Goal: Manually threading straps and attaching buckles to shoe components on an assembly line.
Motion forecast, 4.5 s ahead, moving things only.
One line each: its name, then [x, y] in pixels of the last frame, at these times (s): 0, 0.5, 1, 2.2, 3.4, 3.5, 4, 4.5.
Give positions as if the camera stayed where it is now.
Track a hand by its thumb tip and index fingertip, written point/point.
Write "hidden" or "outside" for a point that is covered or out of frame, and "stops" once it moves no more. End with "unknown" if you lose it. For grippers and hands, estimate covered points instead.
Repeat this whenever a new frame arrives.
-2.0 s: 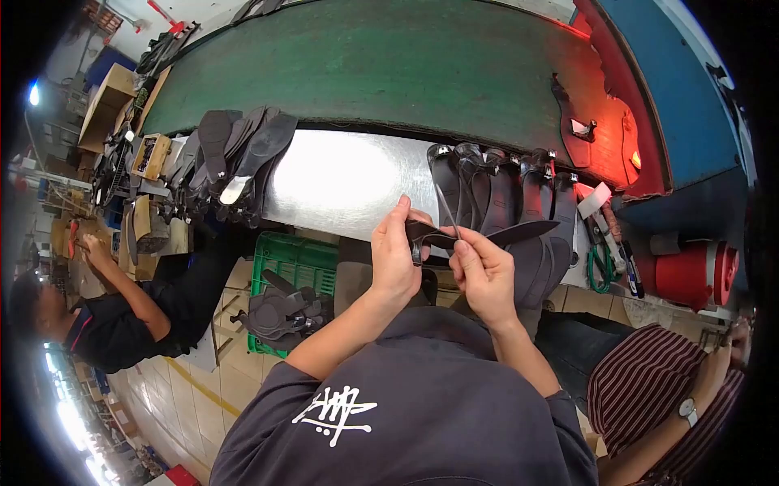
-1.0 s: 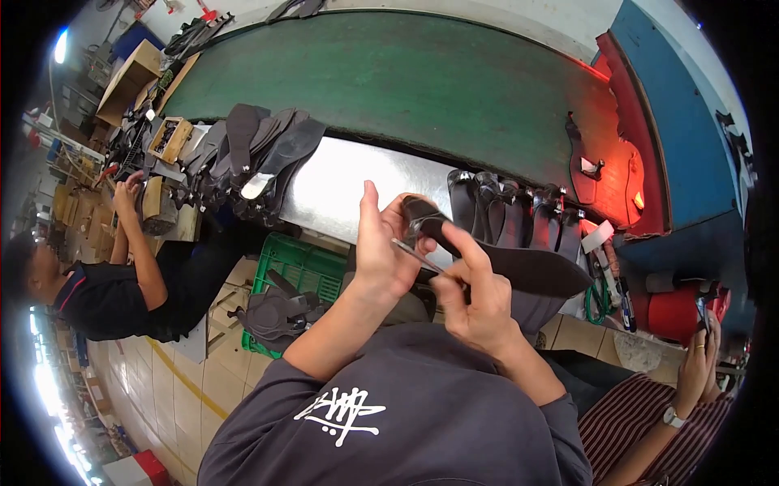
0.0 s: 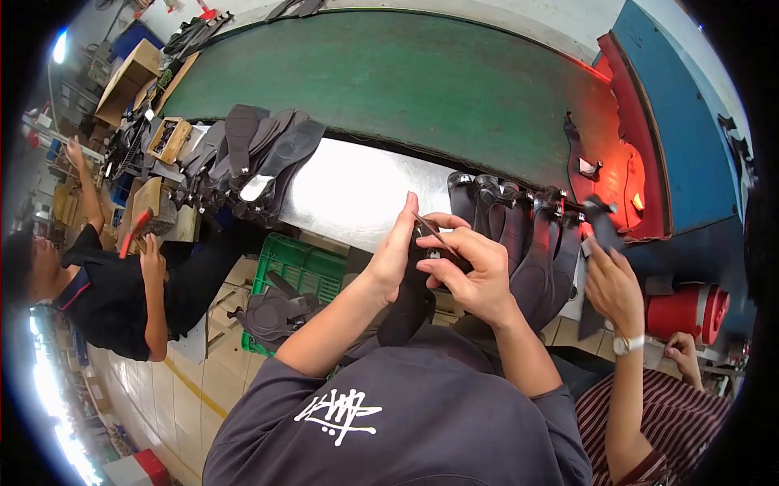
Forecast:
thin metal trimming knife: [441, 239] [456, 234] [421, 264] [443, 248] [416, 272] [410, 282] [578, 222] [571, 217]
black heeled shoe sole: [411, 289] [408, 274] [415, 286] [422, 288] [414, 290] [412, 290] [260, 104] [241, 139]
left hand: [405, 192]/[457, 227] [391, 201]/[428, 222] [390, 214]/[419, 239] [392, 219]/[419, 241] [396, 219]/[416, 247] [400, 218]/[416, 249] [251, 93]/[259, 62] [226, 170]/[231, 161]
right hand: [427, 263]/[424, 242] [460, 259]/[453, 229] [431, 287]/[427, 248] [451, 265]/[433, 247] [432, 283]/[437, 281] [428, 295]/[435, 289] [573, 241]/[559, 248] [564, 226]/[574, 214]

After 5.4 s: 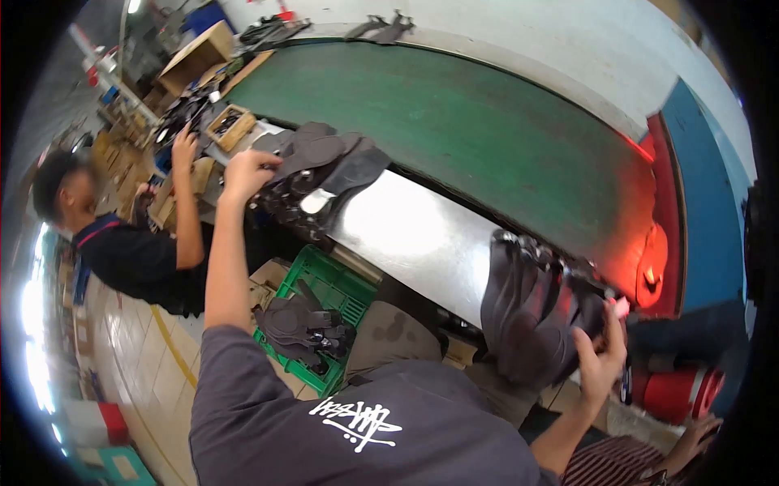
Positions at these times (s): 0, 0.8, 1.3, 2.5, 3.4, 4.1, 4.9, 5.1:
thin metal trimming knife: [607, 310] [457, 323] [473, 294] hidden [440, 301] [474, 297] [583, 278] [604, 273]
black heeled shoe sole: [304, 156] [327, 173] [327, 173] [327, 173] [327, 173] [327, 173] [327, 173] hidden
black heeled shoe sole: [584, 334] [498, 319] [506, 312] [519, 284] [424, 318] [428, 329] [396, 162] [348, 105]
left hand: [266, 173]/[275, 159] [444, 248]/[462, 289] [437, 246]/[451, 285] [433, 210]/[452, 250] [431, 238]/[446, 271] [431, 258]/[448, 289] [351, 86]/[374, 96] [331, 82]/[341, 54]
right hand: [578, 335]/[605, 304] [476, 346]/[490, 298] [481, 315]/[478, 296] [433, 344]/[436, 339] [452, 322]/[471, 271] [476, 320]/[458, 327] [533, 298]/[528, 300] [596, 289]/[601, 276]

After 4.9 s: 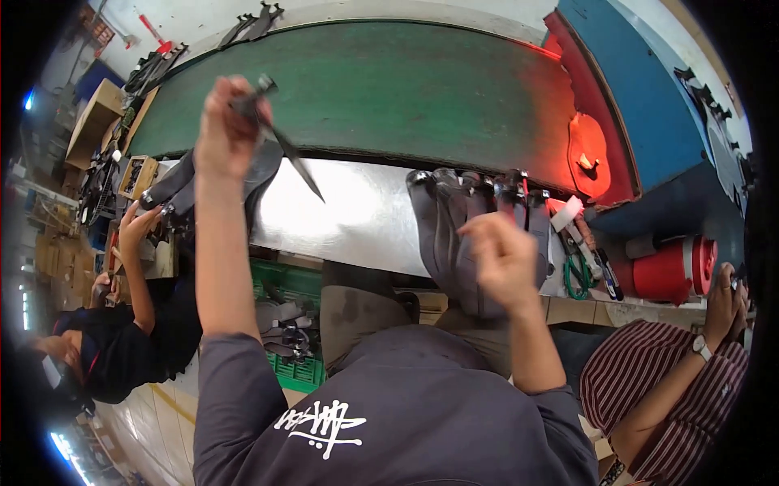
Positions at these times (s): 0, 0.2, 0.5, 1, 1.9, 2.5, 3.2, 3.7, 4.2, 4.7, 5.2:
thin metal trimming knife: [527, 192] [549, 181] [524, 183] [556, 181] [393, 262] [402, 260] [411, 251] [384, 276] [414, 261] [450, 244] [403, 268]
black heeled shoe sole: [280, 140] [222, 103] [206, 163] [220, 172] [249, 182] stops
black heeled shoe sole: hidden [518, 254] [508, 255] [504, 233] [385, 288] [391, 295] [391, 286] [391, 292] [373, 261] [433, 252] [448, 276]
left hand: [214, 84]/[241, 84] [199, 88]/[203, 57] [198, 211]/[208, 184] [251, 186]/[233, 168] [345, 219]/[397, 229] [371, 219]/[409, 243] [362, 217]/[386, 248] [382, 225]/[382, 256] [339, 160]/[348, 215] [382, 202]/[400, 227] [375, 223]/[391, 252]
right hand: [475, 230]/[471, 233] [545, 200]/[548, 185] [521, 199]/[527, 185] [524, 198]/[533, 181] [409, 284]/[411, 233] [418, 275]/[403, 256] [422, 268]/[423, 269] [407, 290]/[415, 286] [392, 294]/[402, 269] [466, 264]/[464, 241] [423, 289]/[418, 261]

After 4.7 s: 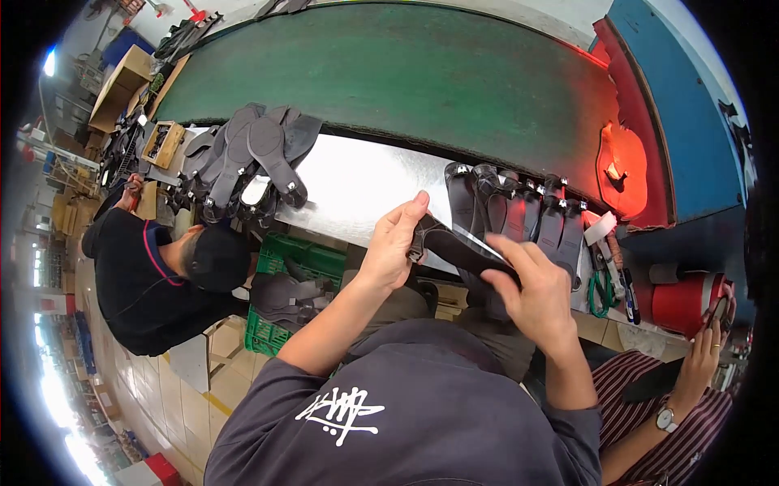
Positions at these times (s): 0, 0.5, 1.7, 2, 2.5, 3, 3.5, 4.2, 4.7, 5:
thin metal trimming knife: [483, 245] [431, 264] [420, 263] [422, 260] [426, 254] [417, 273] [546, 179] [470, 195] [427, 259] [448, 249]
black heeled shoe sole: [465, 253] [473, 277] [473, 267] [476, 266] [464, 263] [452, 255] [230, 138] [246, 135] stops
black heeled shoe sole: hidden hidden hidden hidden hidden hidden [545, 262] [417, 264] [420, 285] [429, 290]
left hand: [416, 194]/[432, 221] [407, 215]/[421, 246] [392, 211]/[403, 248] [394, 205]/[404, 239] [365, 206]/[410, 235] [355, 195]/[400, 233] [196, 164]/[202, 157] [432, 187]/[450, 181] [386, 198]/[443, 212] [414, 207]/[454, 219]
right hand: [497, 268]/[498, 245] [449, 288]/[447, 258] [439, 284]/[441, 280] [414, 325]/[415, 323] [439, 276]/[449, 281] [437, 293]/[447, 294] [549, 208]/[552, 187] [444, 230]/[442, 202] [442, 283]/[452, 231] [456, 271]/[450, 240]

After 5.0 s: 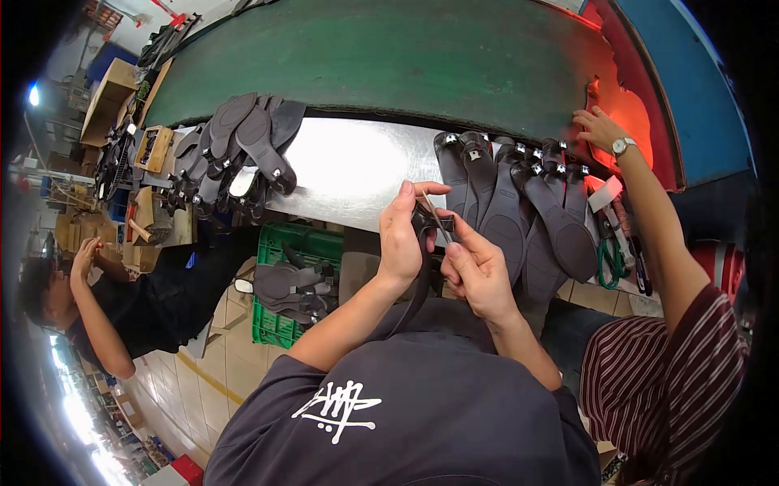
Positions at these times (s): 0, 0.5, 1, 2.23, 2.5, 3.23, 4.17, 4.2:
thin metal trimming knife: [439, 222] [432, 230] [425, 257] [403, 226] [415, 209] [399, 229] [422, 228] [441, 254]
black heeled shoe sole: [421, 267] [416, 268] [387, 259] [442, 226] [438, 226] [410, 251] [390, 244] [389, 236]
left hand: [397, 180]/[443, 190] [378, 179]/[421, 213] [332, 163]/[383, 188] [345, 176]/[377, 213] [349, 176]/[379, 215] [295, 186]/[380, 218] [295, 139]/[388, 184] [296, 141]/[387, 184]
right hand: [449, 245]/[441, 213] [447, 253]/[447, 253] [420, 275]/[424, 250] [424, 250]/[415, 218] [431, 235]/[417, 219] [421, 252]/[429, 253] [450, 266]/[438, 195] [454, 273]/[444, 195]

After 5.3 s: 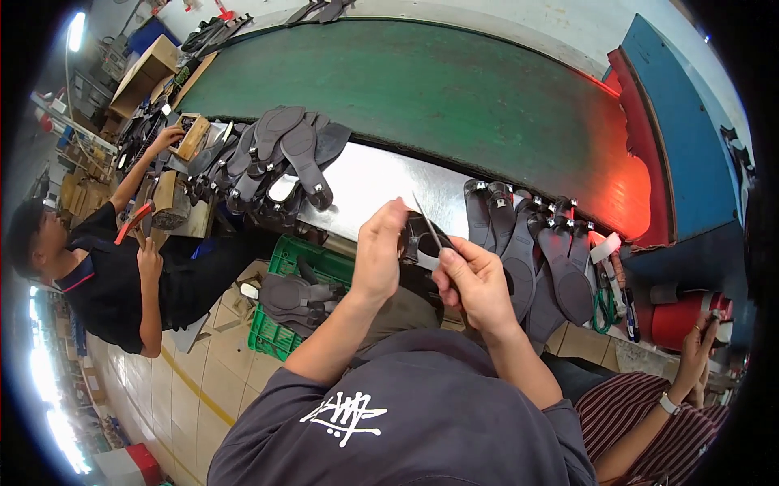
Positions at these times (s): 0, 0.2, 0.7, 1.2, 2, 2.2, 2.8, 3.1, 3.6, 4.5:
thin metal trimming knife: [431, 228] [474, 212] hidden hidden [509, 198] [463, 239] [461, 252] [470, 252] [429, 278] [483, 264]
black heeled shoe sole: [436, 253] [425, 235] [244, 138] [267, 141] stops
black heeled shoe sole: [566, 273] [566, 273] [566, 273] [559, 263] [443, 242] [436, 268] [437, 287] [434, 279] [431, 276] [470, 265]
left hand: [373, 198]/[407, 231] [387, 206]/[386, 197] [215, 161]/[204, 169] [367, 154]/[353, 133] [446, 168]/[471, 198] [444, 189]/[463, 216] [439, 207]/[461, 237] [426, 203]/[450, 228] [411, 191]/[443, 224] [409, 194]/[429, 226]
right hand: [443, 252]/[430, 243] [486, 251]/[460, 224] [648, 414]/outside [579, 248]/[570, 238] [512, 244]/[526, 201] [476, 266]/[488, 217] [503, 260]/[481, 245] [481, 276]/[472, 274] [444, 297]/[452, 285] [491, 287]/[489, 243]

